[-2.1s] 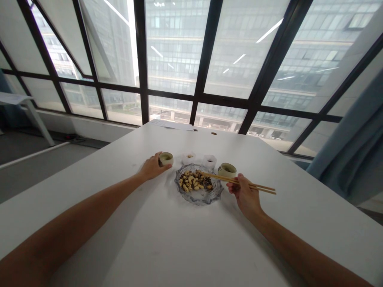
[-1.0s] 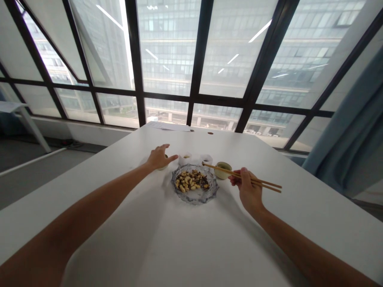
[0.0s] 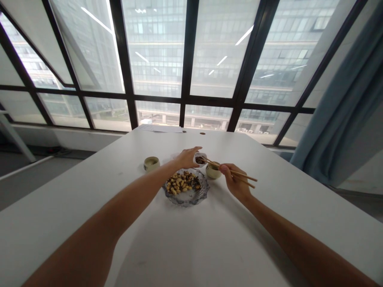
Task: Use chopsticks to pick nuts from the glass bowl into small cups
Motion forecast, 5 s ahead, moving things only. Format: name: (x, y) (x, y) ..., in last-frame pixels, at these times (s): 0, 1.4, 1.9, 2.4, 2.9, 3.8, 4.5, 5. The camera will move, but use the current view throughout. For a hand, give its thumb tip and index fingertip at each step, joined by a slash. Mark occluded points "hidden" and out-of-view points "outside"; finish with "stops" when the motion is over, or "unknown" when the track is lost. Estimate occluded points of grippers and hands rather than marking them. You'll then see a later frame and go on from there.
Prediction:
pair of wooden chopsticks: (230, 170) (226, 175) (224, 175) (235, 165) (223, 156) (217, 172) (217, 174) (218, 175)
left hand: (198, 166)/(203, 148) (158, 164)/(152, 155) stops
right hand: (224, 165)/(220, 168) (211, 169)/(216, 183) (210, 169)/(214, 181) (219, 157)/(220, 167) (213, 150)/(215, 159) (203, 167)/(206, 180) (204, 166)/(211, 181) (202, 169)/(211, 182)

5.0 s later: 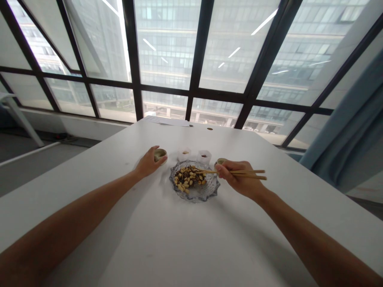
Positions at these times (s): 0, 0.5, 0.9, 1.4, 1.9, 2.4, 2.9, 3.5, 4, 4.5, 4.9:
pair of wooden chopsticks: (232, 173) (231, 174) (230, 173) (235, 169) (233, 169) (236, 160) (247, 157) (288, 164) (280, 171) (279, 170) (229, 170)
left hand: (165, 157)/(159, 147) (166, 157)/(159, 147) (166, 157)/(159, 147) (165, 157)/(159, 147) (165, 157)/(159, 147) (166, 157)/(159, 147) (173, 155)/(166, 141) (228, 175)/(224, 159) (226, 178)/(224, 160) (205, 156)/(204, 147) (164, 155)/(162, 147)
right hand: (215, 165)/(222, 179) (215, 167)/(221, 180) (215, 167)/(220, 179) (222, 160)/(222, 173) (222, 159)/(222, 172) (241, 145)/(234, 159) (254, 142)/(244, 155) (301, 149)/(284, 162) (277, 159)/(265, 169) (266, 154)/(253, 168) (214, 162)/(220, 176)

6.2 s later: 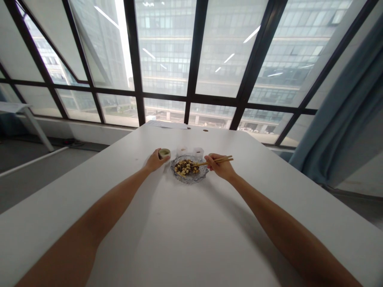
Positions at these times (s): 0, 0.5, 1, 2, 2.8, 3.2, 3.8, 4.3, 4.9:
pair of wooden chopsticks: (213, 162) (219, 158) (223, 155) (236, 148) (247, 150) (245, 152) (242, 153) (216, 160) (210, 169)
left hand: (169, 157)/(162, 149) (170, 160)/(163, 149) (168, 157)/(161, 150) (190, 152)/(187, 141) (209, 161)/(209, 148) (211, 167)/(214, 154) (213, 162)/(214, 154) (170, 147)/(169, 142) (167, 151)/(161, 148)
right hand: (205, 156)/(208, 165) (218, 147)/(215, 156) (221, 145)/(217, 153) (238, 139)/(231, 147) (247, 139)/(241, 148) (247, 142)/(242, 151) (242, 144)/(238, 153) (210, 151)/(211, 162) (202, 164)/(202, 173)

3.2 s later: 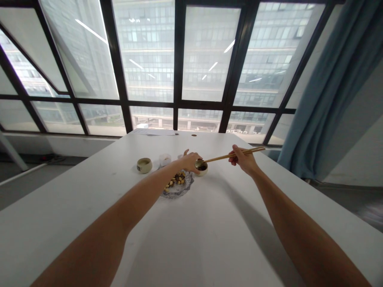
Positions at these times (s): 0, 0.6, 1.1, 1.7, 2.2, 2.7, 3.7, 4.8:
pair of wooden chopsticks: (232, 155) (229, 157) (200, 168) (195, 178) (192, 180) (193, 181) (208, 183) (204, 212)
left hand: (200, 174)/(202, 160) (201, 169)/(202, 160) (154, 156)/(153, 150) (150, 160)/(145, 157) (151, 160)/(146, 158) (150, 160)/(146, 158) (154, 168)/(148, 159) (153, 172)/(148, 158)
right hand: (232, 145)/(229, 154) (227, 147)/(225, 157) (192, 158)/(196, 170) (185, 173)/(188, 183) (183, 174)/(185, 184) (184, 175)/(185, 185) (209, 171)/(206, 181) (193, 228)/(193, 213)

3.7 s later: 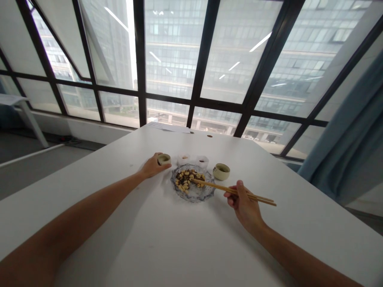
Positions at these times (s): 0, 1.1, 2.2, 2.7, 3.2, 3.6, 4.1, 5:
pair of wooden chopsticks: (233, 191) (229, 224) (235, 199) (225, 186) (226, 185) (237, 183) (261, 170) (259, 173)
left hand: (170, 164)/(164, 154) (169, 168)/(164, 154) (169, 163)/(162, 155) (170, 163)/(163, 155) (170, 163)/(163, 155) (169, 163)/(162, 154) (204, 164)/(200, 153) (222, 179)/(220, 165)
right hand: (238, 180)/(230, 188) (215, 240)/(214, 222) (225, 190)/(221, 197) (213, 178)/(216, 190) (216, 175)/(217, 187) (228, 170)/(225, 181) (266, 158)/(255, 167) (255, 165)/(250, 172)

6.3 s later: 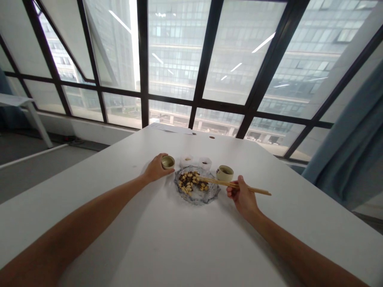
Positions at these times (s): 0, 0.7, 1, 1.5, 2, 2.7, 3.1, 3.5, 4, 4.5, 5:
pair of wooden chopsticks: (233, 185) (234, 187) (234, 187) (233, 185) (238, 180) (227, 163) (226, 175) (232, 179) (228, 188) (230, 186) (234, 186)
green ceramic cup: (168, 163) (168, 164) (166, 162) (164, 159) (162, 157) (162, 157) (164, 160) (165, 162) stops
left hand: (173, 169)/(168, 155) (172, 170)/(170, 155) (173, 167)/(166, 154) (181, 160)/(175, 148) (187, 163)/(191, 148) (189, 163)/(189, 147) (182, 161)/(179, 152) (170, 167)/(161, 154) stops
right hand: (238, 173)/(232, 182) (242, 176)/(232, 184) (242, 175)/(233, 183) (243, 176)/(233, 183) (246, 172)/(234, 178) (229, 152)/(220, 162) (215, 168)/(214, 177) (225, 170)/(220, 178) (221, 178)/(217, 186) (228, 176)/(220, 183) (241, 176)/(230, 183)

